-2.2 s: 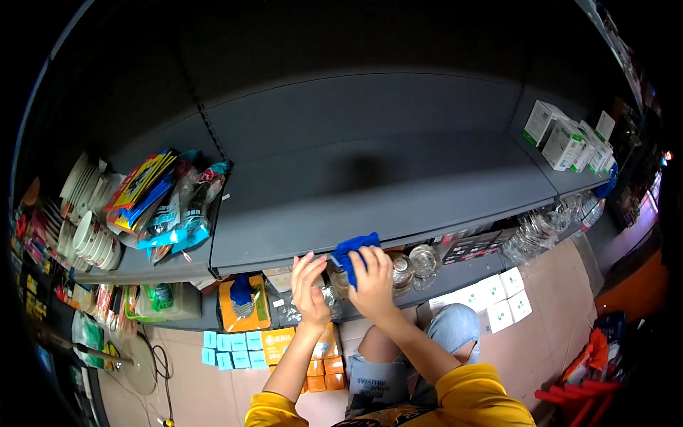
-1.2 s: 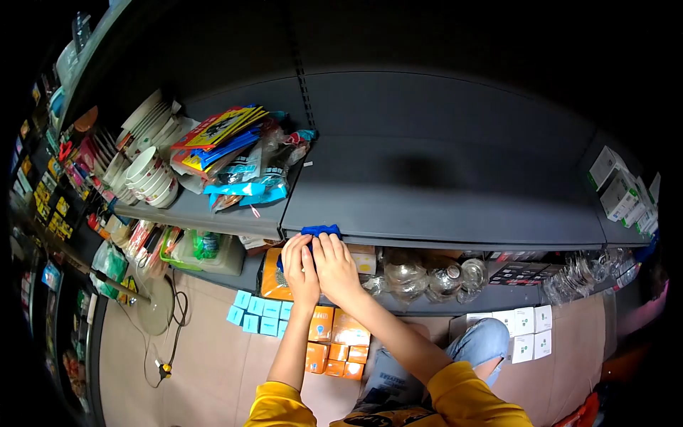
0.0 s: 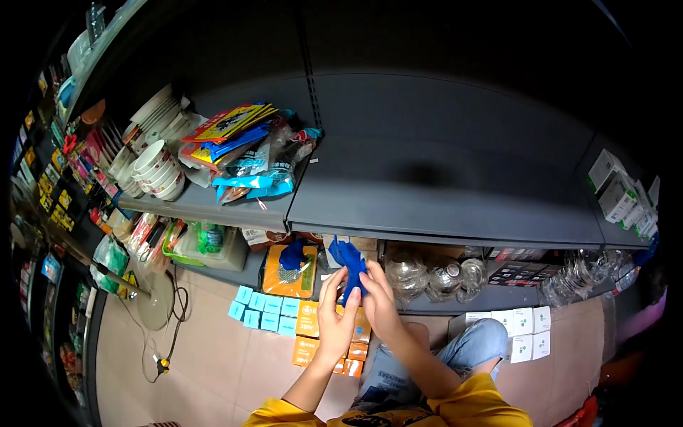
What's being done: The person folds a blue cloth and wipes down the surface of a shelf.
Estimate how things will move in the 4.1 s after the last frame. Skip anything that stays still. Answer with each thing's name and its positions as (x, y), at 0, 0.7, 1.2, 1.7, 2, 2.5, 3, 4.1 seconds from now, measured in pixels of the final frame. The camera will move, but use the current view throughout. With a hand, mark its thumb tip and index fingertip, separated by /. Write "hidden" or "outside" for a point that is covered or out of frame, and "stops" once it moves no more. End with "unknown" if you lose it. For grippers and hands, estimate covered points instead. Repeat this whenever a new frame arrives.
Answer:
blue cloth: (349, 267) (373, 274) (351, 289) (368, 292) (370, 291) (459, 249) (459, 209) (418, 172)
left hand: (352, 289)/(344, 271) (317, 301)/(310, 289) (320, 295)/(346, 279) unknown
right hand: (366, 272)/(357, 263) (405, 260)/(394, 246) (360, 283)/(359, 274) (374, 282)/(378, 270) (386, 276)/(396, 264) (464, 246)/(462, 243) (450, 219)/(463, 199) (407, 188)/(411, 169)

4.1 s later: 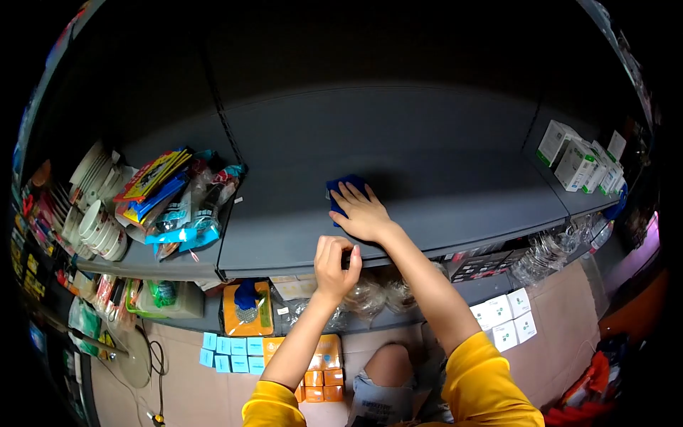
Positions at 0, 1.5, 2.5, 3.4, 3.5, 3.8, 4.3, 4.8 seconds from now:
blue cloth: (344, 192) (379, 156) (355, 160) (370, 162) (394, 157) (377, 155) (347, 158) (347, 193)
left hand: (356, 248)/(350, 247) (358, 243)/(353, 253) (359, 239)/(353, 248) (356, 235)/(348, 245) (357, 234)/(349, 245) (361, 235)/(350, 247) (361, 232)/(351, 244) (381, 319)/(382, 316)
right hand: (334, 212)/(337, 190) (362, 168)/(371, 156) (342, 172)/(347, 158) (373, 173)/(374, 160) (390, 169)/(393, 156) (362, 166)/(372, 154) (335, 172)/(341, 158) (345, 211)/(339, 193)

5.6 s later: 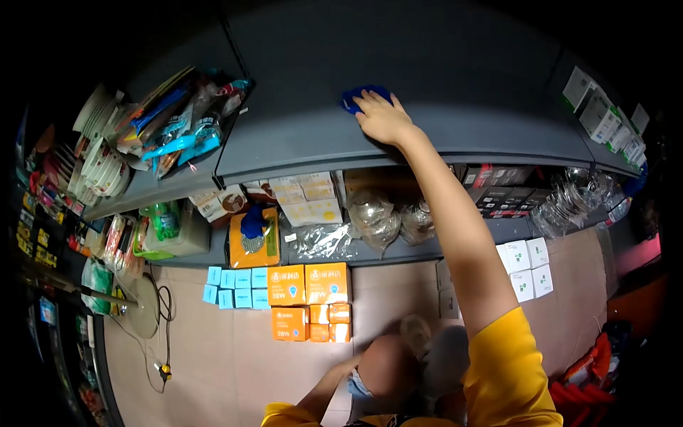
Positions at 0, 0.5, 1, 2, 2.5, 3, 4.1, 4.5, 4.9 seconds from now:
blue cloth: (362, 97) (364, 98) (361, 96) (486, 118) (491, 122) (487, 122) (367, 122) (357, 124) (349, 120)
left hand: (376, 348)/(378, 354) (365, 277)/(362, 278) (401, 175)/(382, 136) (389, 186)/(377, 144) (386, 191)/(377, 144) (384, 192)/(377, 145) unknown

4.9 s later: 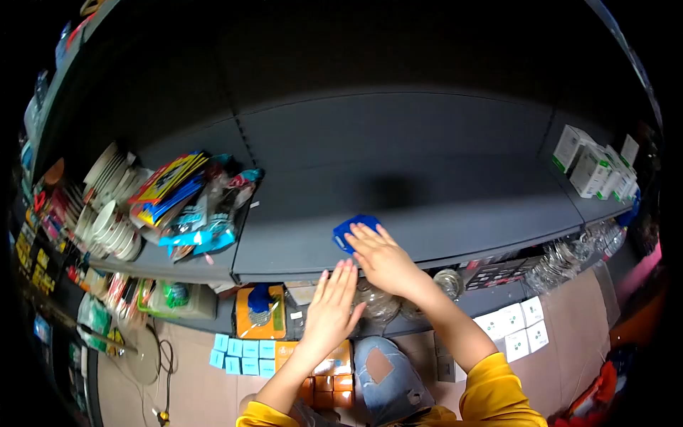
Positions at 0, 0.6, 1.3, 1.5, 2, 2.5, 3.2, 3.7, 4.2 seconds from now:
blue cloth: (354, 231) (373, 208) (291, 229) (318, 220) (348, 225) (269, 247) (247, 281) (254, 279) (311, 241)
left hand: (365, 304)/(353, 268) (358, 313)/(346, 276) (342, 310)/(330, 279) (340, 313)/(327, 280) (334, 318)/(323, 285) (259, 297)/(256, 298) (226, 292)/(224, 287) (242, 293)/(237, 281) (293, 295)/(288, 273)
right hand: (356, 255)/(349, 235) (367, 226)/(373, 205) (298, 243)/(288, 230) (326, 231)/(317, 218) (351, 242)/(347, 223) (274, 277)/(265, 249) (261, 274)/(255, 265) (269, 277)/(262, 267) (321, 259)/(312, 241)

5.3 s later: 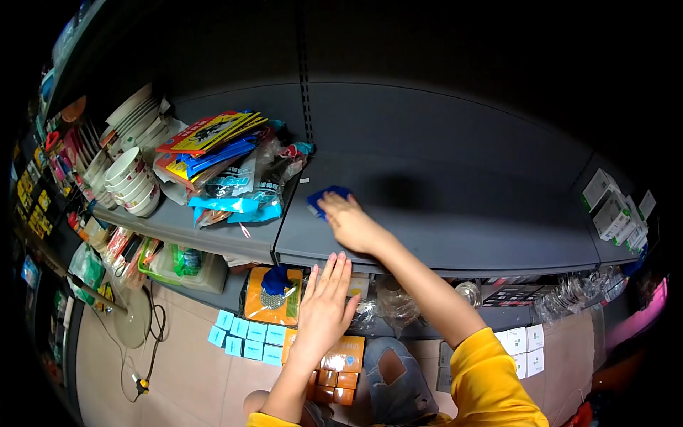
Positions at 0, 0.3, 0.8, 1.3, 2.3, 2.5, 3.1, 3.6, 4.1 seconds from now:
blue cloth: (327, 200) (302, 222) (351, 184) (303, 203) (290, 244) (290, 233) (313, 240) (379, 219) (428, 185)
right hand: (328, 217)/(321, 202) (310, 240)/(297, 227) (358, 200)/(346, 183) (309, 220)/(296, 205) (299, 259)/(284, 249) (303, 245)/(291, 231) (319, 246)/(307, 236) (390, 236)/(381, 216) (435, 198)/(430, 181)

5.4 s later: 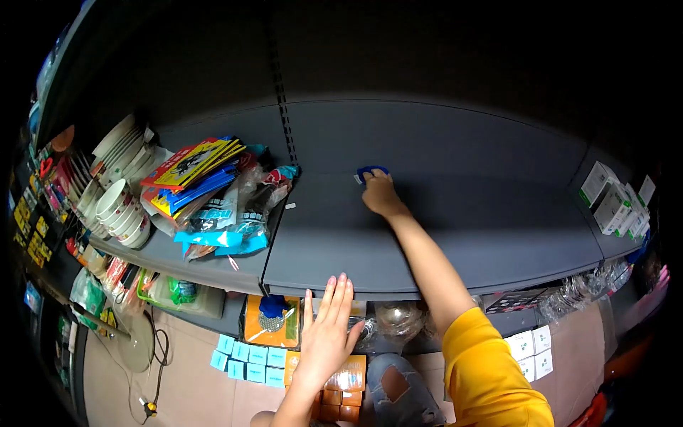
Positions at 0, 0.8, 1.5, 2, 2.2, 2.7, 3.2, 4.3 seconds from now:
blue cloth: (371, 174) (324, 174) (309, 177) (307, 202) (307, 201) (298, 197) (301, 191) (339, 177)
right hand: (367, 187)/(366, 177) (327, 186)/(320, 174) (313, 184)/(303, 176) (321, 212)/(306, 205) (321, 207)/(308, 199) (309, 199)/(297, 191) (307, 196)/(300, 187) (351, 189)/(338, 175)

